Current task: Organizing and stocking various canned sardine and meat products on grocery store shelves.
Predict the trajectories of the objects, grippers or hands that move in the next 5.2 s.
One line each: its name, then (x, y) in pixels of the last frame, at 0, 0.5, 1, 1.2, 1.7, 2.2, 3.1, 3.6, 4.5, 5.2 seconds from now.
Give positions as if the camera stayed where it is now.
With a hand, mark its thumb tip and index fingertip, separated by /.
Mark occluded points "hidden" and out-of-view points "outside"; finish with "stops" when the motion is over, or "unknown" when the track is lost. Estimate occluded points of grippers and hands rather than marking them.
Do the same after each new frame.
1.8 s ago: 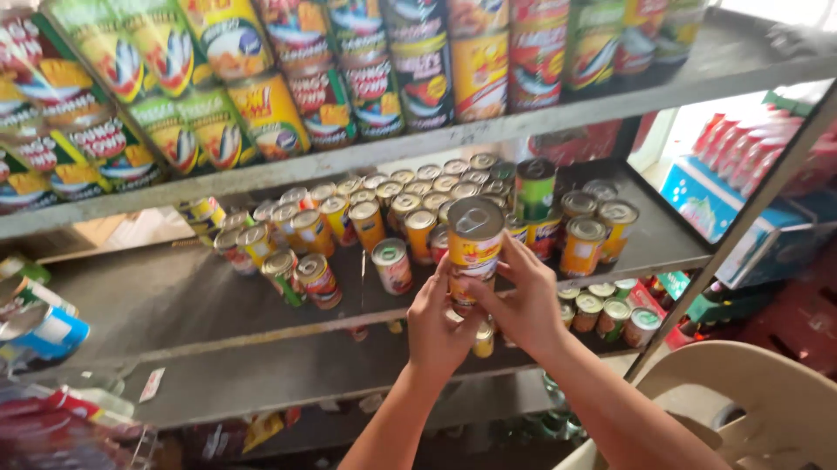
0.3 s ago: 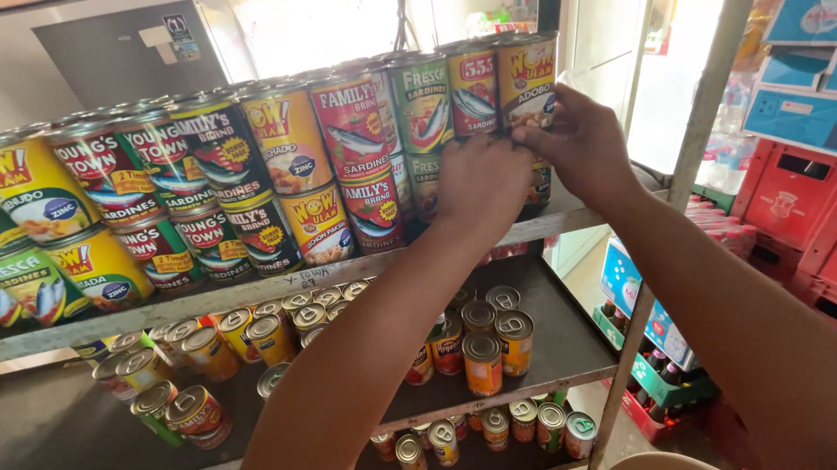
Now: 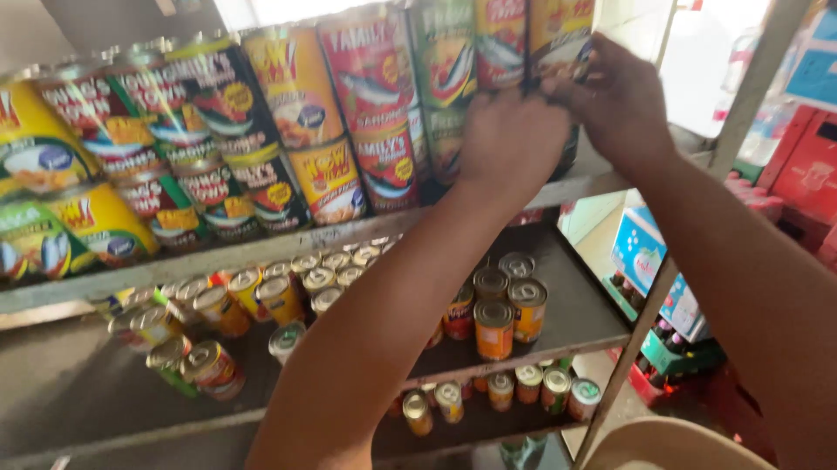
stacked pair of yellow Wow Ulam cans: (560, 85) (551, 157) stops
light green sardine can: hidden hidden (412, 283) (420, 284) (331, 351) (319, 363) (284, 371) (288, 369) (295, 365) (295, 365)
pale pink can with greenish lid: (289, 343) (289, 343) (289, 343) (289, 343) (289, 343) (305, 346) (303, 333) stops
red Family's sardine can: (213, 369) (213, 369) (213, 369) (213, 369) (213, 369) (213, 369) (253, 348) (262, 341) stops
orange Argentina meat loaf can: (493, 329) (493, 329) (493, 329) (493, 329) (493, 329) (493, 329) (493, 329) (493, 329) (532, 337) (596, 300)
left hand: (545, 126)/(544, 120) (466, 264)/(458, 258) (360, 375)/(335, 338) (359, 381)/(328, 340) (294, 390)/(287, 375) (300, 389)/(274, 361) (244, 361)/(222, 354) (287, 365)/(287, 348) (439, 352)/(440, 339) (478, 303)/(490, 283)
right hand: (548, 86)/(567, 41) (500, 242)/(518, 209) (414, 306)/(436, 255) (416, 310)/(454, 251) (326, 381)/(353, 321) (311, 394)/(339, 336) (278, 395)/(301, 345) (334, 386)/(342, 350) (497, 353)/(537, 332) (610, 300)/(595, 287)

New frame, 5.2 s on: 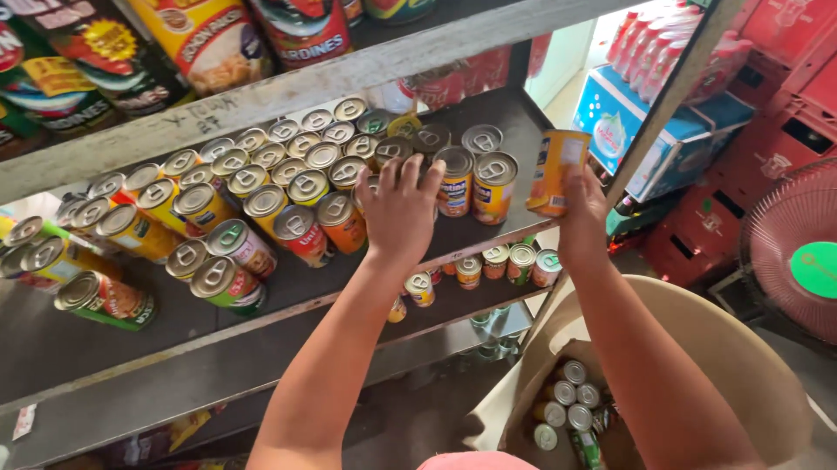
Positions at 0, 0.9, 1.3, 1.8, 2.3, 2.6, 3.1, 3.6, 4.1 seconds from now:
orange Argentina meat loaf can: (558, 172) (573, 174) (572, 180) (579, 167) (520, 136) (567, 130) (559, 167) (513, 181) (516, 145)
orange Argentina pull-tab can: (493, 187) (502, 198) (507, 195) (500, 195) (507, 198) (521, 187) (515, 150) (505, 115) (505, 115)
dark green can: (481, 142) (481, 142) (481, 142) (481, 142) (481, 142) (481, 142) (481, 142) (465, 141) (457, 116)
left hand: (428, 190)/(440, 165) (518, 212)/(496, 198) (533, 210)/(495, 170) (523, 219)/(476, 165) (525, 223)/(480, 173) (534, 218)/(498, 171) (525, 186)/(478, 139) (473, 156)/(475, 112) (467, 121)/(441, 70)
right hand: (576, 169)/(560, 156) (581, 179)/(572, 147) (581, 187)/(576, 144) (570, 164)/(601, 123) (521, 140)/(517, 102) (559, 134)/(575, 100) (545, 173)/(584, 135) (506, 191)/(530, 145) (512, 164)/(560, 122)

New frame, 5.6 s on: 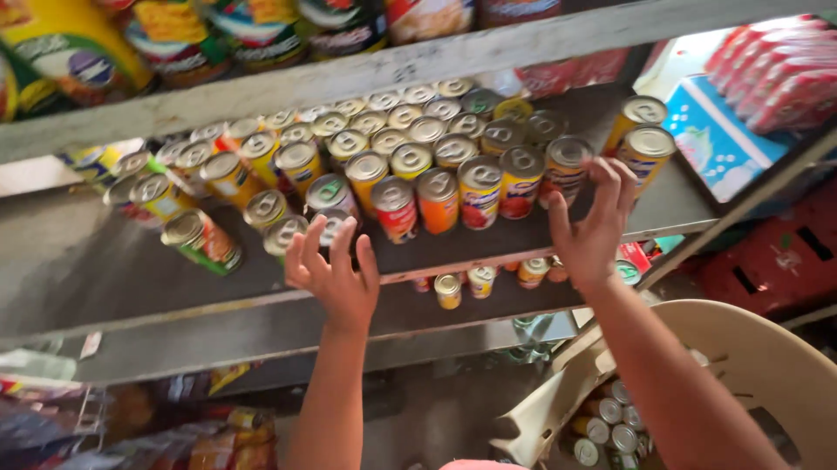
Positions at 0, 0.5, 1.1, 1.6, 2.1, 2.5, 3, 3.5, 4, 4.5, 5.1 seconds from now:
orange Argentina meat loaf can: (565, 170) (605, 181) (695, 192) (713, 166) (690, 149) (681, 133) stops
Argentina corned beef can: (519, 181) (524, 182) (596, 190) (638, 160) (640, 142) (649, 134) (618, 144) (604, 140) (592, 115) stops
Argentina corned beef can: (479, 193) (489, 185) (535, 185) (576, 192) (576, 192) (576, 192) (572, 193) (588, 186) (602, 162) (613, 147) (613, 147)
dark Fresca can: (545, 129) (545, 129) (545, 129) (545, 129) (545, 129) (545, 129) (545, 129) (545, 129) (545, 129) (545, 129) (573, 183)
left hand: (363, 233)/(349, 221) (527, 201)/(519, 182) (590, 192)/(595, 185) (641, 162)/(645, 148) (632, 139)/(644, 131) (619, 152)/(639, 119) (568, 219)/(571, 173) (598, 210)/(574, 162) (618, 183)/(588, 150) (607, 158)/(593, 152) (591, 195)/(598, 186)
right hand: (553, 193)/(579, 164) (575, 203)/(602, 157) (661, 206)/(706, 162) (674, 179)/(727, 125) (657, 164)/(713, 109) (665, 158)/(760, 102) (636, 161)/(648, 145) (639, 153)/(647, 135) (686, 131)/(715, 106) (651, 153)/(672, 125) (584, 215)/(604, 162)

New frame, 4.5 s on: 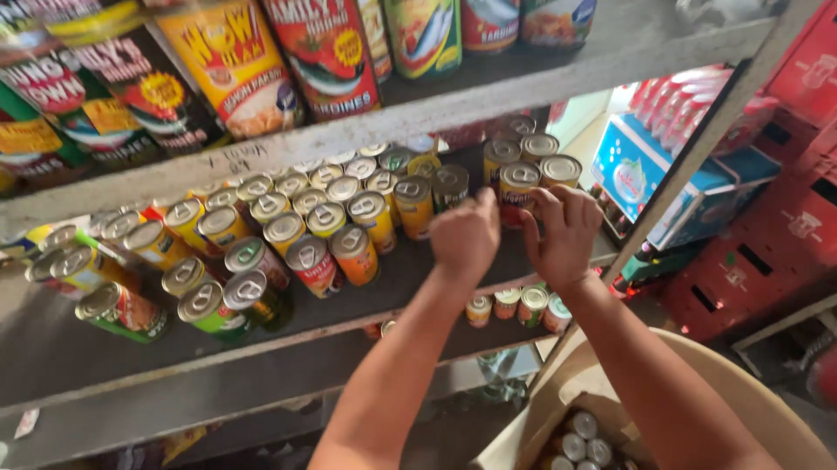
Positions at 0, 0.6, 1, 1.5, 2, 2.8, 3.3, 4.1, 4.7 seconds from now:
dark Fresca can: (450, 188) (476, 234) (391, 287) (265, 307) (283, 297) stops
Argentina corned beef can: (415, 205) (415, 205) (415, 205) (415, 205) (414, 209) (420, 237) (497, 244) (569, 210) (557, 210)
Wow Ulam mechado can: (354, 255) (354, 255) (354, 255) (354, 255) (354, 255) (383, 254) (443, 247) (488, 235) (482, 236)
left hand: (498, 211)/(486, 207) (470, 251)/(473, 243) (395, 310)/(369, 282) (271, 329)/(235, 316) (373, 299)/(362, 266) (374, 268)/(343, 242) (463, 267)/(418, 235) (510, 257)/(471, 218) (382, 246)/(372, 236)
right hand: (523, 209)/(533, 185) (473, 268)/(487, 218) (398, 323)/(389, 282) (288, 345)/(277, 296) (411, 230)/(431, 190) (412, 273)/(415, 220) (486, 278)/(512, 242) (552, 240)/(597, 198) (470, 270)/(499, 227)

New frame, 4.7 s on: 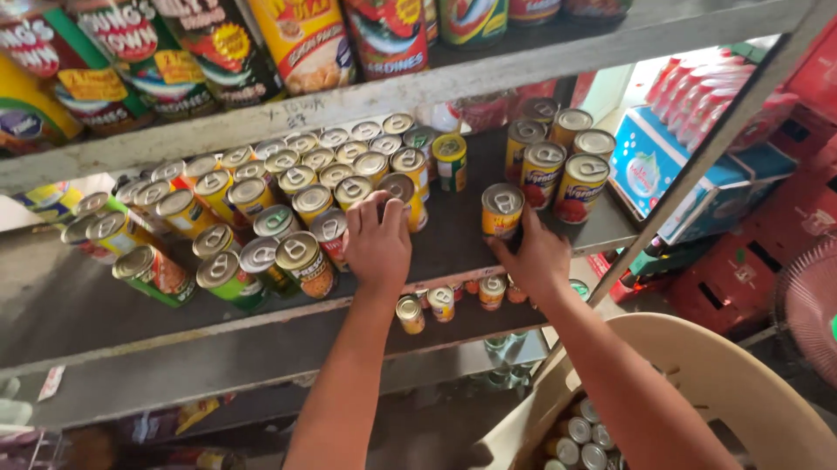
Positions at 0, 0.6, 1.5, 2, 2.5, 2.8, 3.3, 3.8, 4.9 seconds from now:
Wow Ulam mechado can: (502, 213) (485, 212) (512, 196) (464, 237) (466, 241) (476, 236) (531, 114) outside outside
Wow Ulam afritada can: (411, 170) (414, 159) (456, 223) (475, 193) (470, 194) (488, 188) outside outside outside
left hand: (407, 213)/(399, 203) (418, 165)/(418, 159) (460, 244)/(419, 193) (487, 257)/(454, 222) (486, 259)/(455, 222) (493, 249)/(461, 203) (588, 154)/(514, 55) outside (484, 22)/outside
right hand: (492, 244)/(524, 202) (472, 237)/(501, 208) (496, 218)/(520, 198) (461, 227)/(476, 191) (464, 230)/(474, 189) (484, 235)/(507, 172) (593, 97)/outside outside outside

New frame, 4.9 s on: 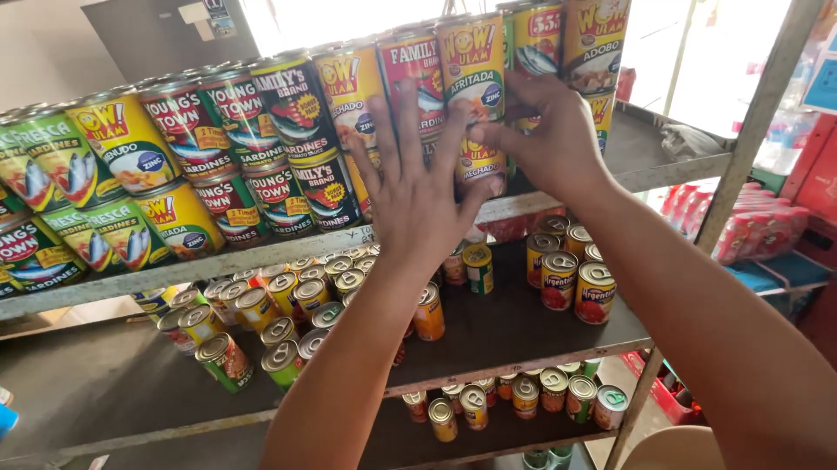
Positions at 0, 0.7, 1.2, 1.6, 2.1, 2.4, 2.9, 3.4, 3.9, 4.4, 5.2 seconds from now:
orange Argentina meat loaf can: (602, 257) (602, 257) (602, 257) (602, 257) (602, 257) (602, 257) (602, 257) (603, 253) (591, 243) stops
Argentina corned beef can: (541, 256) (541, 256) (541, 256) (541, 256) (541, 256) (541, 256) (541, 256) (541, 256) (527, 242) stops
Argentina corned beef can: (558, 279) (558, 279) (558, 279) (558, 279) (558, 279) (558, 279) (558, 279) (558, 279) (557, 242) stops
Wow Ulam afritada can: (472, 70) (483, 87) (483, 87) (483, 87) (483, 87) (483, 87) (483, 87) (483, 87) (483, 87) (483, 87) hidden
Argentina corned beef can: (428, 312) (428, 312) (428, 312) (430, 327) (432, 337) (454, 329) (519, 318) (559, 292) (552, 275) (558, 271) (558, 271)
left hand: (499, 189)/(460, 103) (439, 261)/(431, 241) (413, 320)/(408, 309) (416, 323)/(417, 319) (407, 329)/(411, 322) (446, 343)/(436, 313) (529, 339)/(504, 303) (569, 315)/(542, 274) (568, 290)/(540, 253) (562, 308)/(547, 287) (405, 375)/(407, 366)
right hand: (473, 136)/(494, 73) (525, 227)/(538, 192) (464, 351)/(465, 323) (428, 357)/(446, 306) (441, 360)/(439, 323) (455, 355)/(461, 317) (590, 307)/(650, 264) (597, 308)/(623, 247) (591, 287)/(615, 238) (612, 285)/(641, 233) (383, 327)/(384, 296)

